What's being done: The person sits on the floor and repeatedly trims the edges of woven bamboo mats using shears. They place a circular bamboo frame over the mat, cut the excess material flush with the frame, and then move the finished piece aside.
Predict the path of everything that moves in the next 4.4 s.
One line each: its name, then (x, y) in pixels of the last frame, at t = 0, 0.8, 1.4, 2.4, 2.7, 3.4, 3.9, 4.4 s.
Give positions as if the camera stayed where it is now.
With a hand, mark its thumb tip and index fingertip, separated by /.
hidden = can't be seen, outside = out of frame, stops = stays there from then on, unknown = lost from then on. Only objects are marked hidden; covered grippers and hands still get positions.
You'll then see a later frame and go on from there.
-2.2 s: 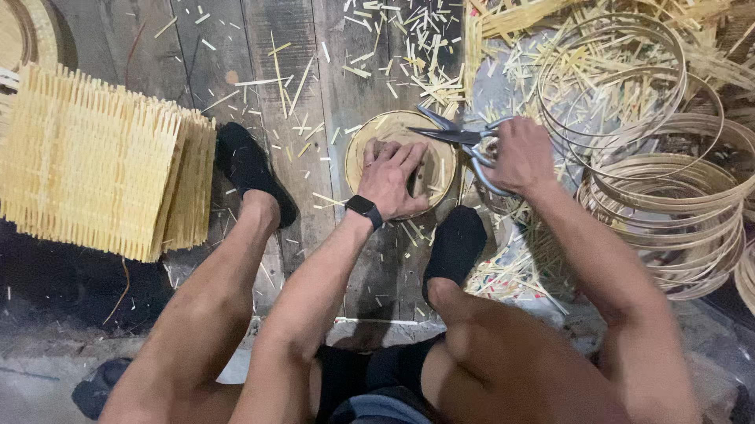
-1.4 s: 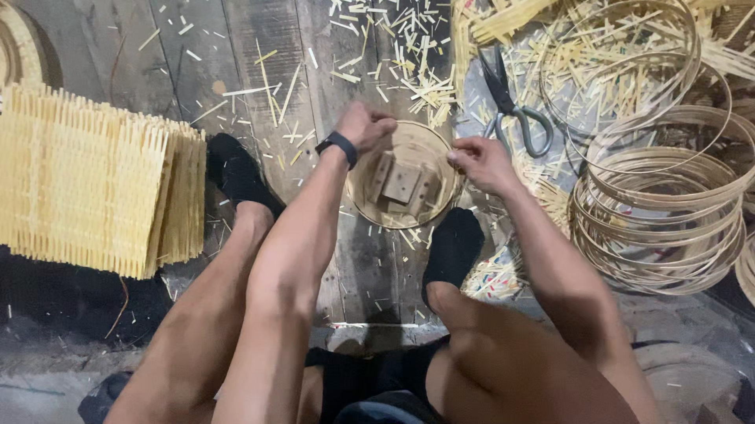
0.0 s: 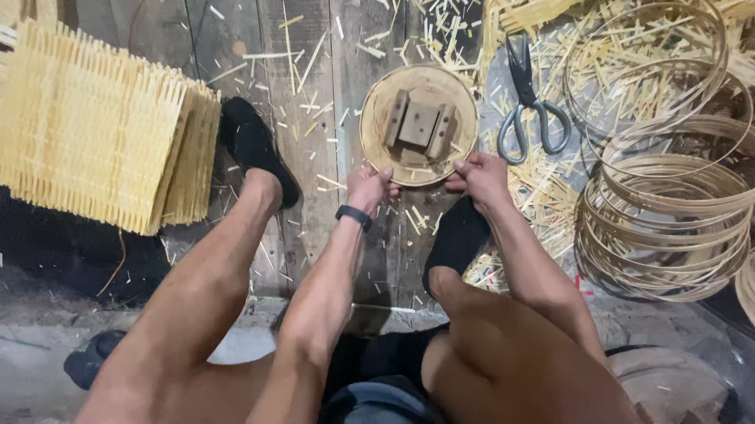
round wooden mold with block handle: (419, 125) (439, 114) (446, 140) (406, 131) (400, 128) (392, 138) (386, 146) hidden
round woven bamboo tray: (419, 126) (430, 106) (374, 106) hidden hidden hidden hidden hidden
woven bamboo mat: (90, 126) (90, 126) (90, 126) (90, 126) (101, 124) (378, 112) (463, 76) (397, 121)
woven bamboo mat: hidden hidden hidden hidden hidden (187, 125) (234, 109) (212, 88)
left hand: (390, 171)/(392, 172) (408, 108)/(412, 92) (319, 96)/(322, 94) (360, 119)/(359, 115) (204, 133)/(144, 106) (385, 199)/(395, 182) (299, 156)/(283, 119) (341, 127)/(322, 130)
right hand: (458, 161)/(456, 164) (437, 139)/(455, 116) (462, 155)/(466, 118) (466, 130)/(437, 116) (445, 155)/(436, 155) (475, 137)/(462, 135) (506, 115)/(510, 108) (455, 131)/(457, 124)

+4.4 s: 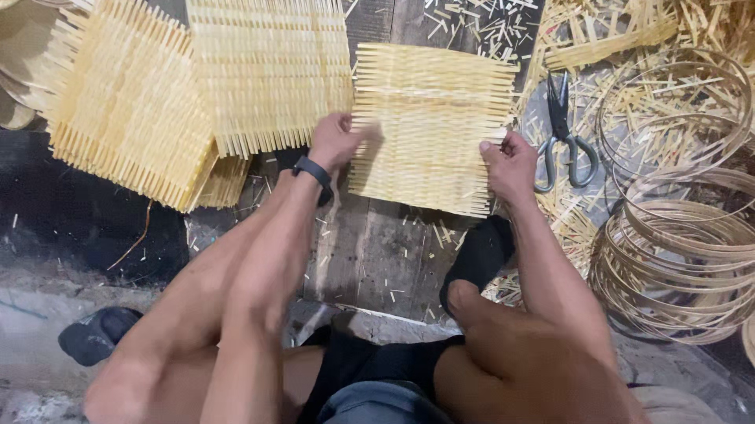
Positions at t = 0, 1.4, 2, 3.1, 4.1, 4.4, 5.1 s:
woven bamboo mat: (432, 127) (443, 142) (443, 142) (443, 142) (443, 142) (443, 142) (453, 142)
thin bamboo hoop: (675, 115) (722, 88) (484, 218) (441, 150) (438, 155) (440, 162) (448, 158)
left hand: (374, 129)/(353, 130) (382, 115)/(345, 81) (404, 105)/(426, 138) (384, 143)/(381, 124) (380, 142)/(376, 135) (384, 147)/(377, 139) (450, 95)/(448, 86)
right hand: (483, 145)/(485, 139) (678, 136)/(661, 137) (582, 151)/(580, 99) (500, 156)/(507, 153) (496, 157)/(504, 152) (500, 162)/(507, 160) (408, 211)/(417, 165)

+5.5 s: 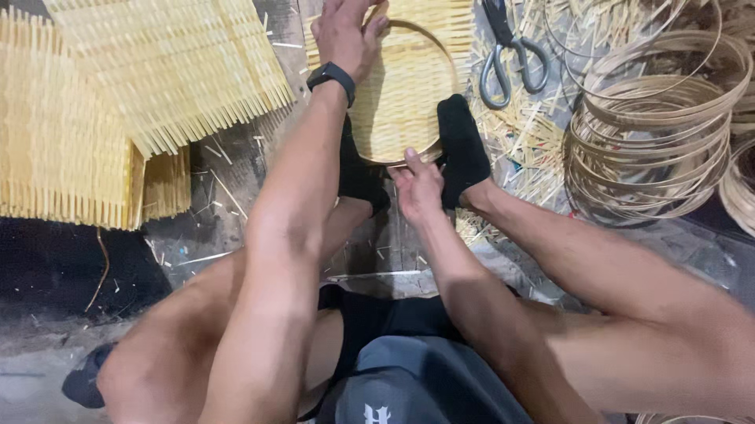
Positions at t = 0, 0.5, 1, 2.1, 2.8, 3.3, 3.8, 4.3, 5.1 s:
round wooden mold with block handle: hidden hidden hidden hidden hidden hidden hidden (419, 88) (402, 78)
woven bamboo mat: (395, 77) (393, 77) (396, 75) (401, 74) (384, 97) (388, 98) (402, 99) (417, 95) (401, 81)
thin bamboo hoop: (401, 92) (399, 91) (397, 88) (399, 83) (384, 97) (387, 94) (402, 98) (417, 91) (404, 79)
left hand: (384, 17)/(382, 8) (381, 19)/(379, 14) (378, 17)/(378, 16) (379, 22)/(379, 25) (375, 28)/(360, 45) (332, 70)/(331, 72) (349, 82)/(350, 89) (410, 144)/(417, 140) (300, 116)/(300, 101)
right hand: (411, 153)/(413, 143) (376, 176)/(397, 141) (385, 136)/(371, 106) (370, 157)/(368, 105) (419, 28)/(411, 44) (341, 30)/(357, 36) outside/(423, 2) (504, 96)/(518, 65) (389, 119)/(388, 53)

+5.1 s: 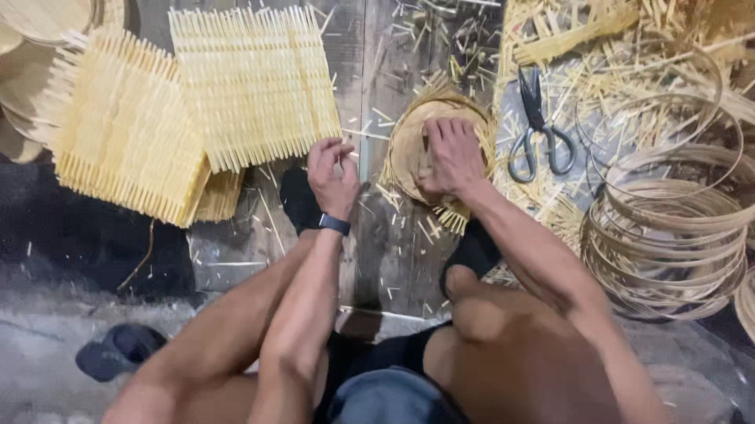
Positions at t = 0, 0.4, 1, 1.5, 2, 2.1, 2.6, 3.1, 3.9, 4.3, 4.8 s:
metal shears: (537, 126) (537, 126) (523, 143) (488, 173) (497, 154) (501, 156) (506, 156) (491, 148) (489, 150) (487, 149) (485, 143)
round wooden mold with block handle: (439, 150) (453, 153) (435, 150) (436, 151) (436, 159) (437, 158) (436, 163) (439, 164) (434, 168) (435, 168) (436, 162)
woven bamboo mat: (438, 151) (453, 156) (432, 149) (433, 150) (434, 159) stops
thin bamboo hoop: (440, 151) (454, 154) (434, 149) (435, 151) (436, 159) (437, 158) (436, 163) (438, 164) (434, 168) (435, 168) (436, 162)
left hand: (345, 165)/(348, 154) (391, 166)/(384, 148) (445, 169)/(407, 121) (449, 185)/(420, 124) (448, 189)/(432, 123) (445, 190)/(434, 123) (423, 178)/(447, 133) (448, 190)/(429, 134) (463, 174)/(435, 146) (455, 193)/(450, 155) (446, 200)/(456, 162)
right hand: (421, 181)/(431, 128) (427, 185)/(450, 124) (514, 185)/(521, 176) (471, 183)/(478, 200) (501, 175)/(527, 167) (513, 175)/(529, 166) (510, 169)/(533, 161) (497, 166)/(525, 153) (497, 163)/(523, 145) (495, 161)/(523, 147) (498, 151)/(516, 150)

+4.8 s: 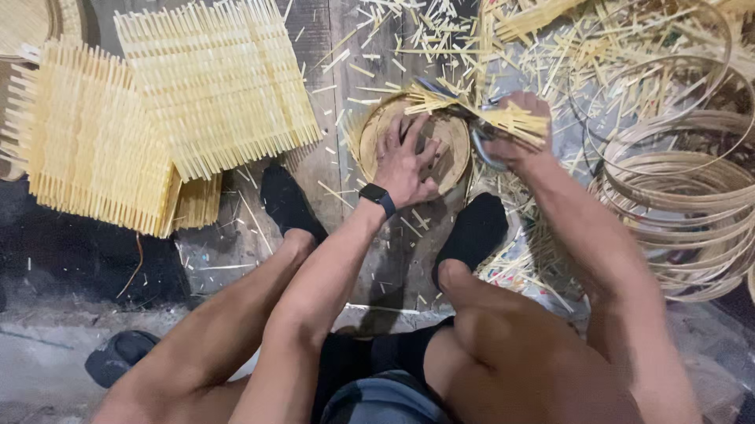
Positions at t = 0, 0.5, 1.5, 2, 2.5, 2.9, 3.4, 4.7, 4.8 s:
metal shears: (474, 117) (484, 120) (484, 122) (481, 117) (468, 116) (464, 118) (492, 144) (543, 112) (543, 112)
round wooden mold with block handle: (415, 146) (409, 151) (411, 149) (414, 155) (411, 159) (409, 160) (409, 158) (427, 162) (426, 161)
woven bamboo mat: (413, 146) (409, 150) (411, 149) (414, 155) (411, 159) (409, 161) (409, 158) (427, 161) (427, 160)
thin bamboo hoop: (415, 146) (409, 151) (411, 149) (414, 155) (411, 159) (409, 161) (409, 158) (427, 161) (427, 160)
left hand: (429, 186)/(438, 144) (411, 194)/(433, 165) (430, 176)/(409, 116) (417, 191)/(433, 130) (401, 194)/(441, 148) (404, 184)/(442, 161) (426, 166)/(399, 130) (408, 111)/(403, 106) (384, 120)/(378, 111)
right hand: (487, 127)/(508, 122) (497, 136)/(516, 125) (497, 138)/(522, 127) (495, 132)/(517, 112) (490, 128)/(507, 105) (493, 130)/(507, 114) (496, 160)/(523, 148) (468, 138)/(474, 136) (470, 155)/(481, 150)

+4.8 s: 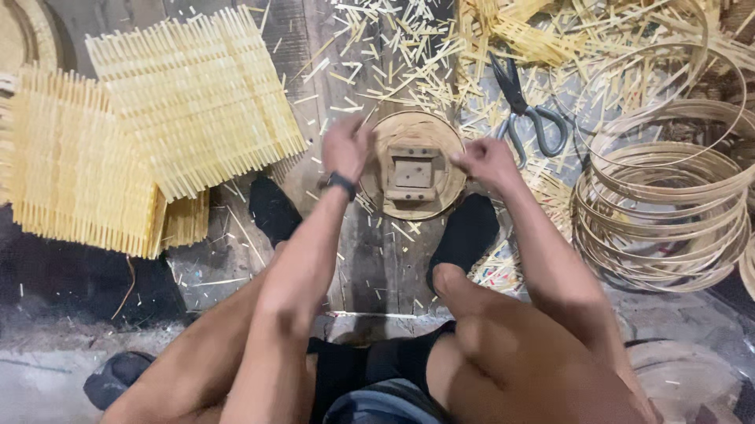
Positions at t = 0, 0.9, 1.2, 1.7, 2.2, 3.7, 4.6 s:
round wooden mold with block handle: (412, 166) (421, 147) (415, 146) (422, 150) (440, 171) (403, 148) hidden
woven bamboo mat: (412, 165) (421, 147) (415, 146) (411, 138) (389, 143) hidden hidden
woven bamboo mat: (196, 101) (196, 101) (196, 101) (196, 101) (196, 101) (206, 101) (394, 140)
thin bamboo hoop: (412, 165) (421, 147) (415, 146) (411, 138) (389, 143) hidden hidden
left hand: (366, 127)/(360, 118) (400, 194)/(404, 191) (387, 188)/(389, 188) (384, 157)/(383, 138) (342, 124)/(351, 118) (246, 149)/(245, 129) (339, 154)/(330, 150)
right hand: (456, 158)/(466, 152) (455, 177)/(453, 175) (454, 175)/(459, 169) (417, 170)/(454, 140) (460, 168)/(448, 147) (452, 160)/(445, 159) (443, 152)/(448, 136)

